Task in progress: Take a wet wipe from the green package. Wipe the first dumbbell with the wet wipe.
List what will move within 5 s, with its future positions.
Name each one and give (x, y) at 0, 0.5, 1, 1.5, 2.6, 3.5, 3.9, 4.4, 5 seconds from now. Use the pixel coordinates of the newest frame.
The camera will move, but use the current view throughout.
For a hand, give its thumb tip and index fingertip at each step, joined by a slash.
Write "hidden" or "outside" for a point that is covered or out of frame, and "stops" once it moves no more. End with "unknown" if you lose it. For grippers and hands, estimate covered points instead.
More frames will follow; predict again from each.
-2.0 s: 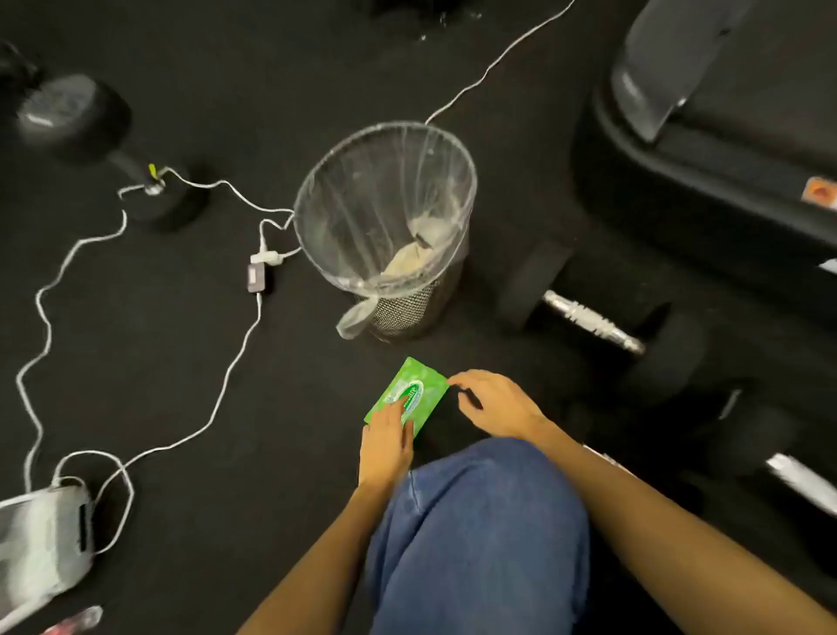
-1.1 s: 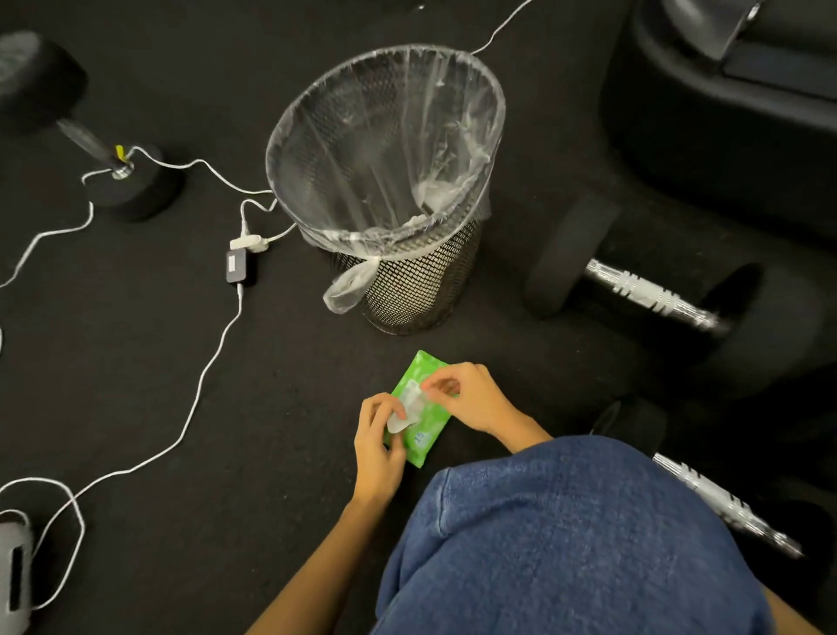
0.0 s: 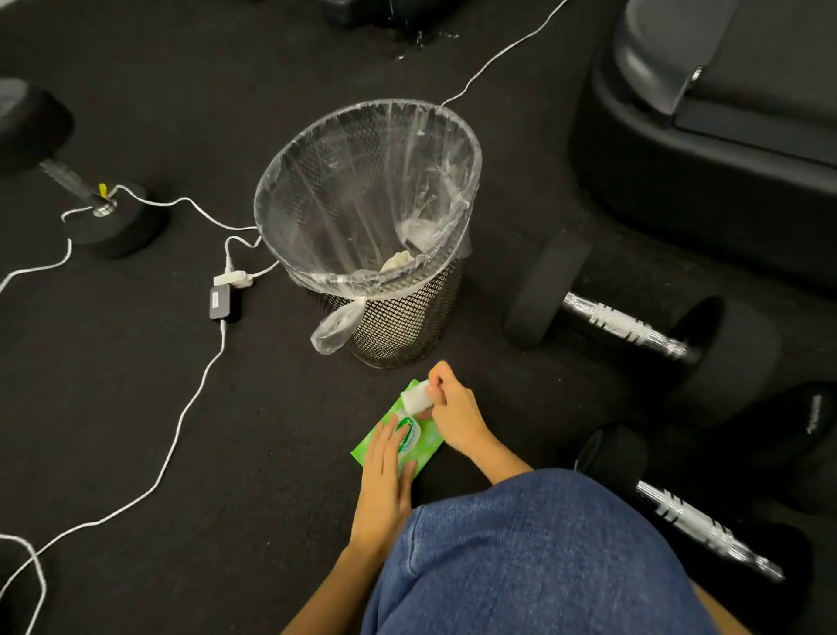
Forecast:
green wet wipe package: (402, 439) (409, 430) (401, 406) stops
white wet wipe: (417, 398) (456, 383) (605, 313) (652, 354) (628, 330) (582, 292) (582, 292) (577, 298) (585, 294)
left hand: (411, 460)/(404, 420) (450, 455)/(430, 417) (565, 295)/(587, 309) (641, 353)/(636, 347) (564, 253)/(569, 230) (584, 261)/(584, 236) stops
right hand: (433, 391)/(430, 391) (471, 367)/(472, 370) (608, 288)/(609, 289) (683, 339)/(675, 331) (649, 325)/(637, 307) (585, 320)/(576, 278) (587, 323)/(580, 287) (582, 310)/(573, 288) (574, 338)/(569, 295)

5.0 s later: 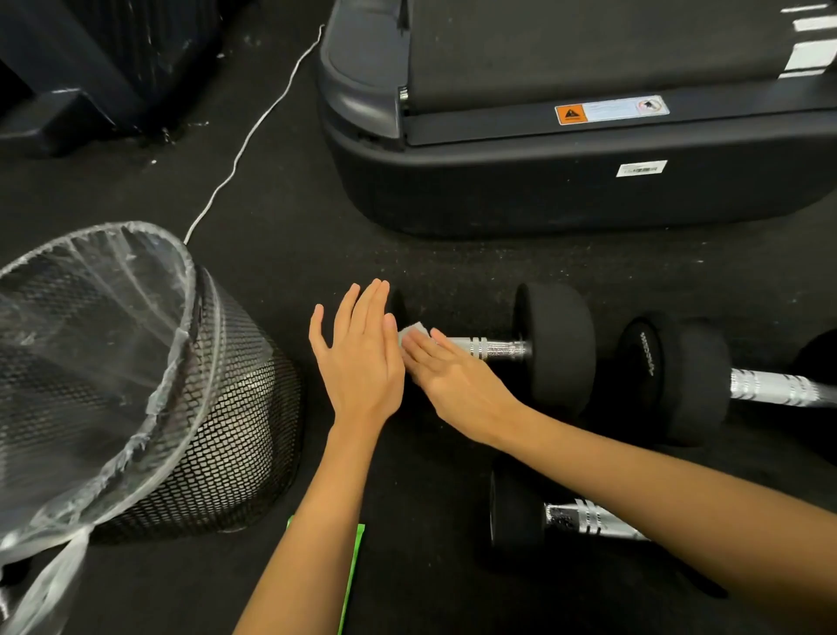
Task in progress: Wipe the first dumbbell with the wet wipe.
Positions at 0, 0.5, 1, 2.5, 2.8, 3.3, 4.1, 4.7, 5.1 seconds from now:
white wet wipe: (413, 335) (412, 355) (409, 348) (412, 340) (421, 349) (418, 348) (406, 343) (411, 334) (406, 345)
right hand: (426, 383)/(398, 344) (440, 391)/(414, 358) (438, 400)/(410, 361) (428, 379)/(403, 340) (444, 378)/(412, 354) (436, 373)/(409, 347) (423, 351)/(408, 330) (410, 336)/(402, 326) (423, 370)/(398, 345)

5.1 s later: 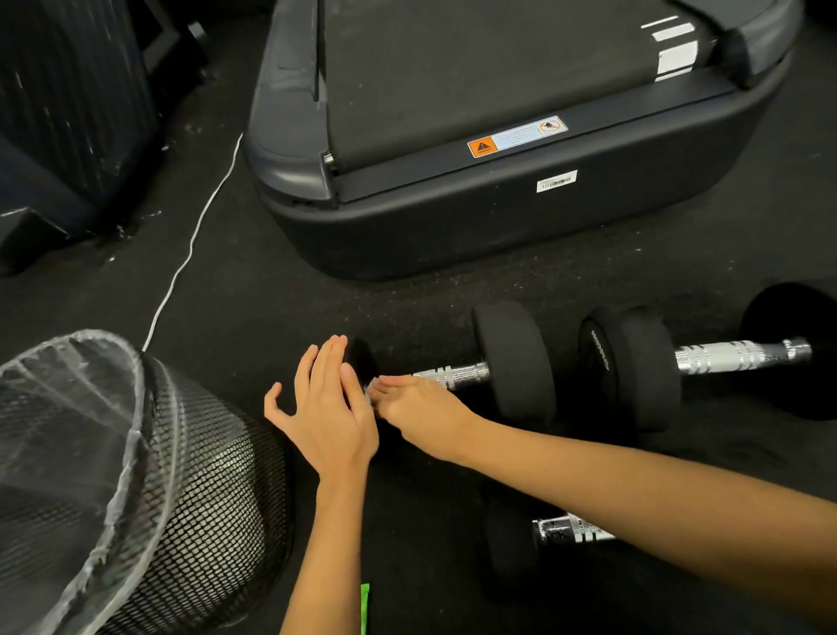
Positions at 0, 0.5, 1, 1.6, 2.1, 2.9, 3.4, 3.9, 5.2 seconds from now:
white wet wipe: (375, 390) (418, 414) (406, 345) (466, 375) (468, 364) (479, 370) (467, 371) (479, 369) (478, 374)
left hand: (340, 364)/(340, 339) (403, 383)/(381, 336) (409, 344)/(402, 324) (454, 389)/(466, 352) (475, 398)/(473, 357) (473, 378)/(476, 352) (460, 383)/(467, 355) (465, 382)/(474, 352) (464, 368)/(469, 356)
right hand: (396, 411)/(367, 391) (418, 404)/(400, 402) (479, 306)/(479, 283) (487, 313)/(488, 295) stops

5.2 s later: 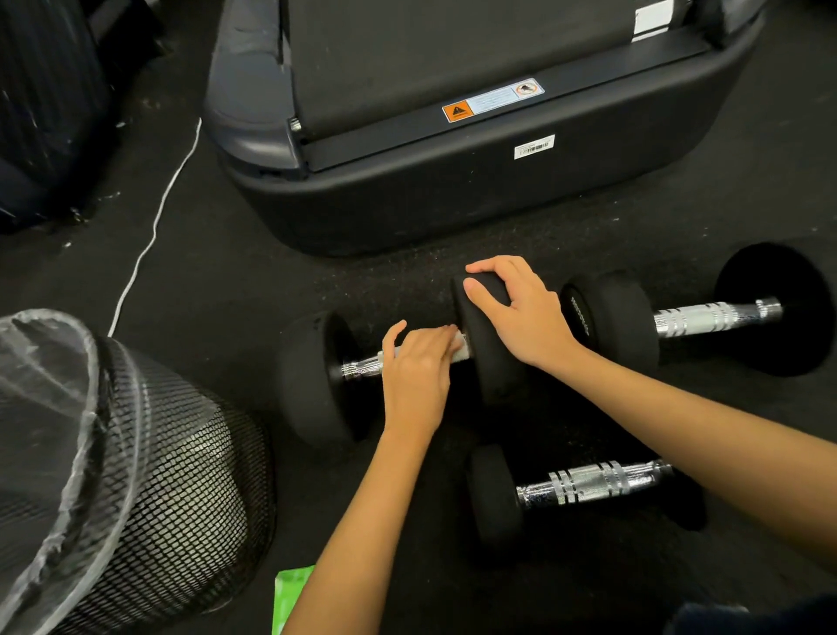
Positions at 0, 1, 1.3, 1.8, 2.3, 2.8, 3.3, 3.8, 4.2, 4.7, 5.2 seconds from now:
white wet wipe: (459, 346) (460, 347) (460, 352) (456, 351) (456, 347) (431, 359) (442, 349) (440, 350) (458, 346) (430, 317) (456, 372)
left hand: (444, 340)/(449, 329) (448, 350)/(457, 332) (448, 356)/(459, 332) (454, 355)/(459, 328) (449, 347)/(454, 327) (424, 360)/(434, 336) (434, 359)/(443, 337) (427, 362)/(439, 341) (448, 351)/(456, 334) (421, 308)/(430, 307) (433, 369)/(454, 353)

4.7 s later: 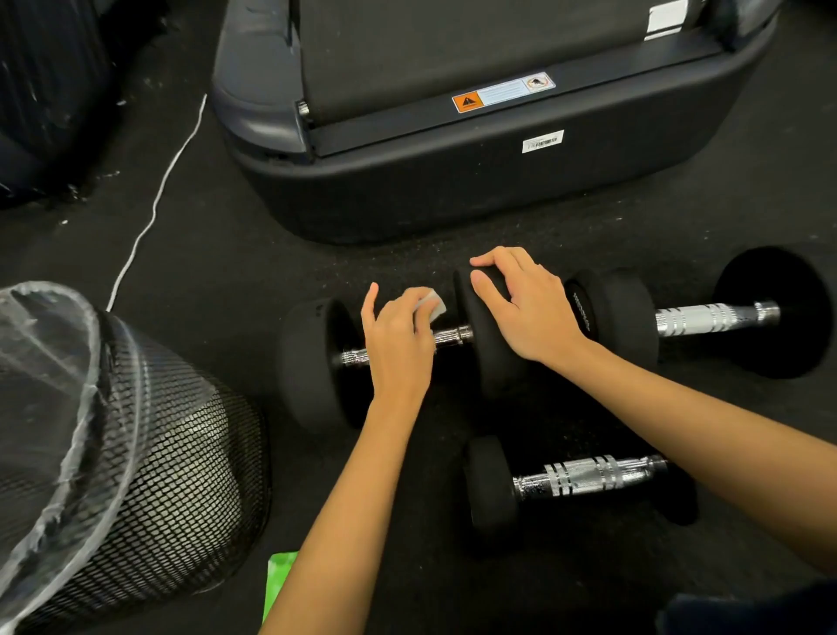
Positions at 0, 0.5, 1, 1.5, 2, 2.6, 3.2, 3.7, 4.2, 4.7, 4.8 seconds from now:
white wet wipe: (433, 306) (456, 362) (446, 324) (460, 339) (446, 341) (456, 338) (453, 344) (454, 344) (454, 343) (458, 339) (451, 342)
left hand: (424, 297)/(433, 297) (434, 358)/(455, 343) (433, 321)/(434, 301) (450, 352)/(455, 316) (431, 352)/(440, 316) (441, 353)/(446, 321) (441, 344)/(445, 317) (432, 350)/(443, 316) (435, 349)/(440, 318) (434, 353)/(446, 316) (421, 358)/(438, 323)

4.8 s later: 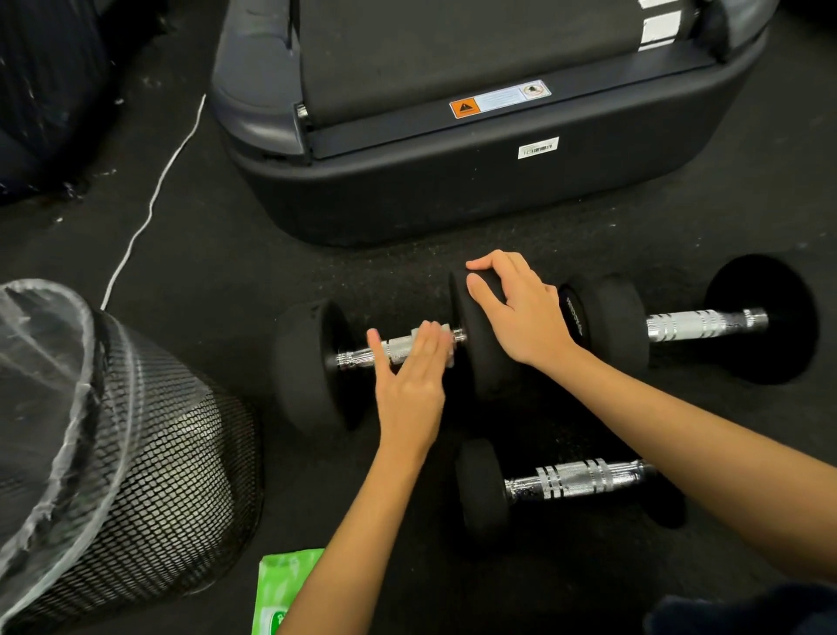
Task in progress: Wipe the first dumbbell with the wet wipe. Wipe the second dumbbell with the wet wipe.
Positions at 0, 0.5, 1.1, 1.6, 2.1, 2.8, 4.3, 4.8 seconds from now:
white wet wipe: (446, 344) (430, 351) (445, 349) (429, 365) (536, 455) (518, 486) (520, 478) (508, 482)
left hand: (415, 360)/(433, 325) (414, 345)/(420, 330) (428, 349)/(441, 323) (418, 353)/(429, 334) (536, 469)/(524, 426) (501, 483)/(490, 433) (502, 493)/(495, 437) (503, 495)/(495, 439)
right hand: (474, 274)/(470, 266) (474, 276)/(470, 267) (472, 275)/(469, 266) (499, 286)/(488, 267) (530, 435)/(500, 439) (530, 501)/(506, 466) (535, 493)/(513, 472) (518, 501)/(501, 480)

